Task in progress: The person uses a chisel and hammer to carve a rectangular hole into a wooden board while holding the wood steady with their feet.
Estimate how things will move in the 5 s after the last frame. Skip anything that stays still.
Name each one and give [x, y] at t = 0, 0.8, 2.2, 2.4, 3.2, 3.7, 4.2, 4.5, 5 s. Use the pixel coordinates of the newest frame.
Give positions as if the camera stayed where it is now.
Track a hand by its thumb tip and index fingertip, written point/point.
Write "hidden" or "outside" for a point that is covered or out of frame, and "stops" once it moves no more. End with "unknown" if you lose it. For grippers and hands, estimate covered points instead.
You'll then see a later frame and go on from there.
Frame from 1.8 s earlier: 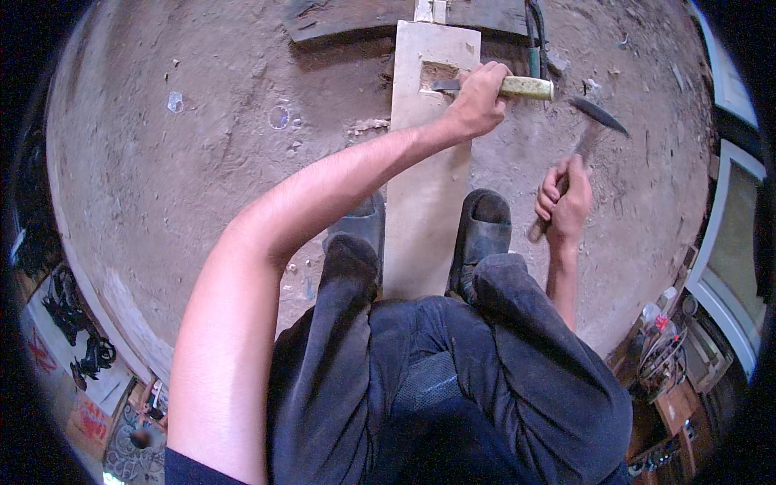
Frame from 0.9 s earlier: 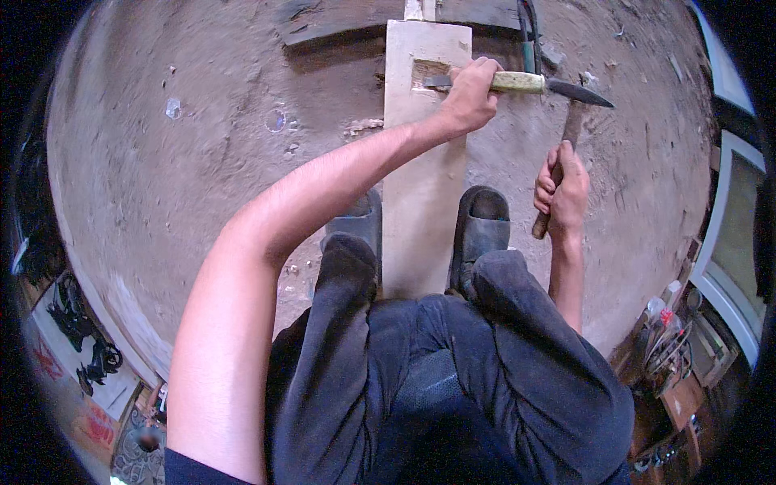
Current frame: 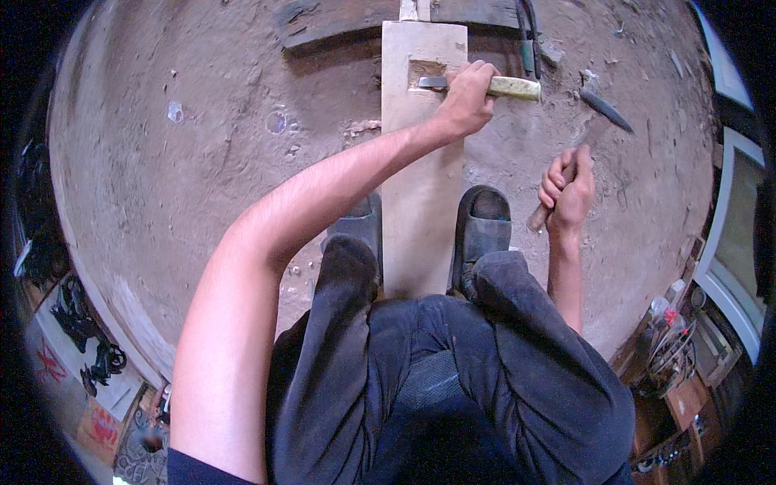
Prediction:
hammer with wooden handle: [583, 145] [567, 150] [566, 147] [554, 147] [581, 150] [582, 156] [572, 143] [563, 140] [566, 136]
left hand: [490, 93]/[496, 79] [487, 93]/[491, 78] [505, 107]/[491, 84] [505, 108]/[492, 86] [513, 106]/[496, 82] [513, 110]/[497, 89] [512, 87]/[492, 73] stops
right hand: [585, 149]/[566, 162] [574, 154]/[555, 169] [569, 143]/[553, 161] [569, 145]/[554, 163] [585, 157]/[565, 155] [577, 157]/[567, 154] [579, 142]/[565, 147] [566, 135]/[558, 147] [565, 127]/[559, 141]

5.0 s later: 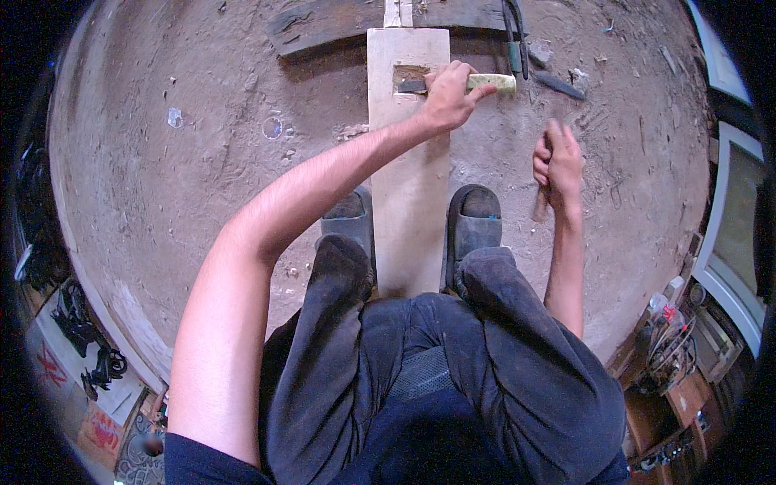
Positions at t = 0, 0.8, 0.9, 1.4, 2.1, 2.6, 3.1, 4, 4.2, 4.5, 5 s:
chisel with yellow-green handle: [472, 81] [478, 82] [480, 87] [474, 80] [471, 84] [429, 145] [424, 150] [422, 153] stops
hammer with wooden handle: [552, 133] [582, 135] [550, 135] [550, 139] [536, 148] [480, 179] [465, 169] [460, 170] stops
left hand: [494, 90]/[475, 80] [498, 98]/[484, 78] [497, 101]/[485, 80] [496, 97]/[479, 79] [496, 101]/[476, 82] [422, 154]/[432, 144] [415, 156]/[430, 148] [424, 159]/[425, 145] [418, 159]/[424, 147] [413, 159]/[425, 147] [427, 162]/[424, 146]
right hand: [550, 124]/[545, 139] [582, 134]/[570, 139] [553, 129]/[547, 142] [551, 131]/[548, 143] [535, 143]/[531, 149] [469, 185]/[479, 170] [457, 183]/[467, 168] [455, 182]/[466, 165] [448, 184]/[461, 165] stops

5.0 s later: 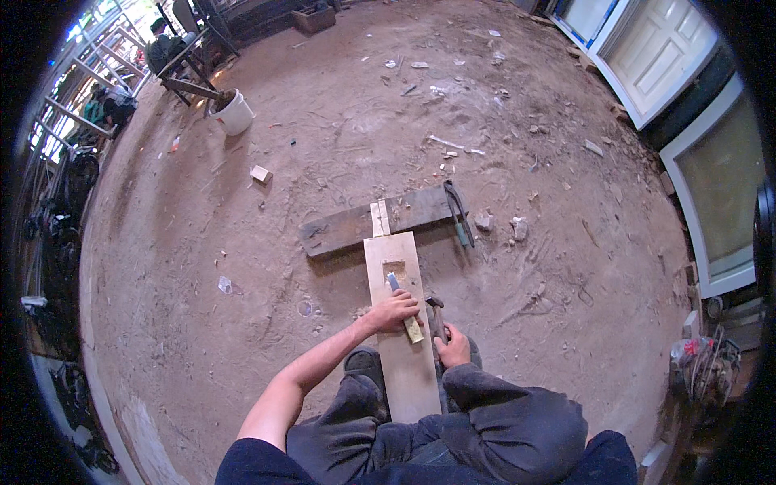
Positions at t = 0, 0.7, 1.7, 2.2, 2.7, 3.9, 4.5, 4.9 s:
chisel with yellow-green handle: [409, 321] [408, 322] [409, 322] [409, 322] [410, 323] [369, 243] [364, 245] [365, 225]
left hand: [416, 325]/[411, 315] [416, 325]/[410, 315] [417, 326]/[411, 315] [414, 326]/[411, 316] [415, 326]/[411, 316] [381, 234]/[381, 247] [374, 235]/[374, 250] [379, 221]/[376, 235]

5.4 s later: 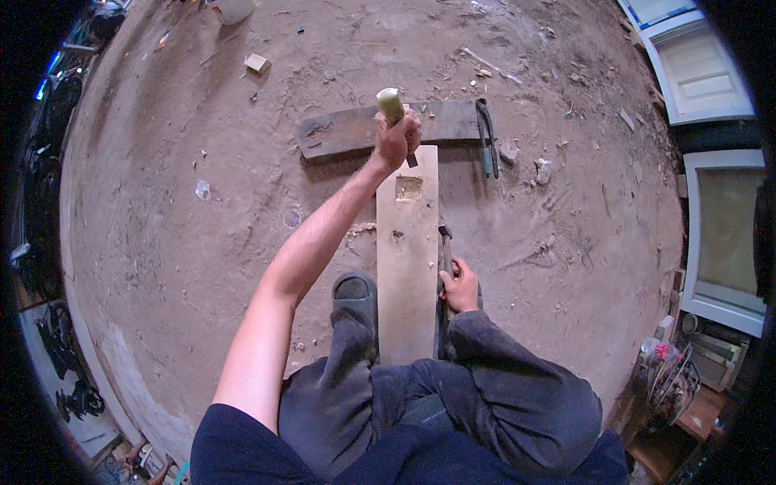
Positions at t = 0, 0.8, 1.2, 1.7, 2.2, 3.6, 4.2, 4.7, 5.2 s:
chisel with yellow-green handle: [394, 118] [391, 134] [395, 132] [394, 132] [389, 128] [408, 125] [413, 147] [415, 138] [386, 137]
left hand: [413, 121]/[406, 135] [407, 134]/[401, 148] [408, 131]/[401, 145] [411, 135]/[405, 147] [408, 129]/[403, 143] [424, 128]/[418, 142] [425, 147]/[422, 156] [427, 145]/[417, 155] [403, 138]/[404, 152]

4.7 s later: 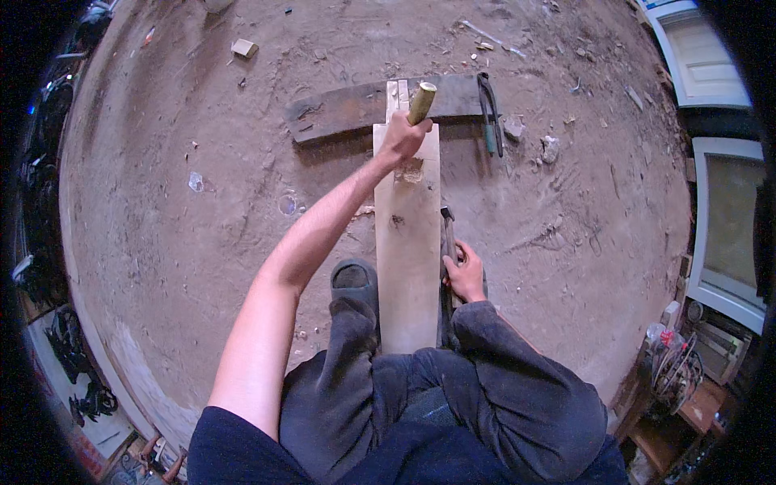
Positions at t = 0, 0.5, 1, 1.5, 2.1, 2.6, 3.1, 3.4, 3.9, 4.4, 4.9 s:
chisel with yellow-green handle: [416, 116] [385, 116] [410, 131] [416, 121] [400, 122] [395, 120] [416, 119] [411, 116] [402, 116] [402, 116] [413, 120]
hammer with wooden handle: [450, 244] [449, 243] [448, 243] [450, 243] [451, 243] [496, 212] [527, 181] [532, 29] [483, 65] [475, 64] [483, 63]
left hand: [429, 123]/[419, 134] [404, 117]/[405, 131] [428, 133]/[425, 145] [430, 122]/[425, 133] [415, 123]/[414, 134] [418, 113]/[408, 127] [432, 116]/[419, 131] [427, 112]/[415, 127] [419, 113]/[410, 129] [418, 113]/[411, 127] [429, 118]/[418, 129]
right hand: [446, 258]/[452, 242] [446, 258]/[452, 241] [446, 257]/[453, 241] [444, 259]/[452, 244] [445, 255]/[451, 242] [485, 219]/[486, 212] [511, 184]/[514, 186] [519, 47]/[526, 48] [465, 67]/[480, 74] [456, 65]/[471, 76] [464, 62]/[476, 74]

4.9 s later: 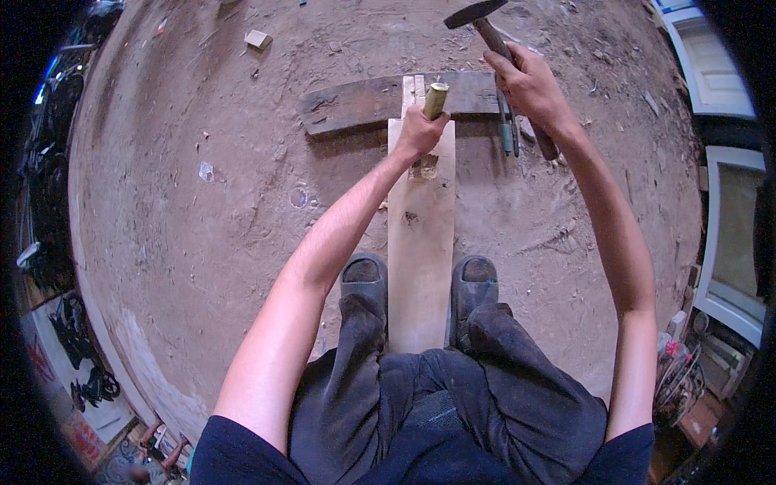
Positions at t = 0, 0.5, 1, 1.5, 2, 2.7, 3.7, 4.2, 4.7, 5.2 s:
hammer with wooden handle: [504, 61] [502, 83] [508, 80] [514, 89] [506, 70] [472, 89] [505, 78] [498, 79] [508, 54] [496, 75]
right hand: [485, 58]/[497, 71] [481, 77]/[490, 89] [496, 68]/[502, 84] [503, 77]/[502, 93] [494, 64]/[499, 78] [467, 72]/[482, 78] [489, 76]/[496, 72] [483, 80]/[489, 72] [491, 62]/[500, 60] [475, 81]/[487, 81]

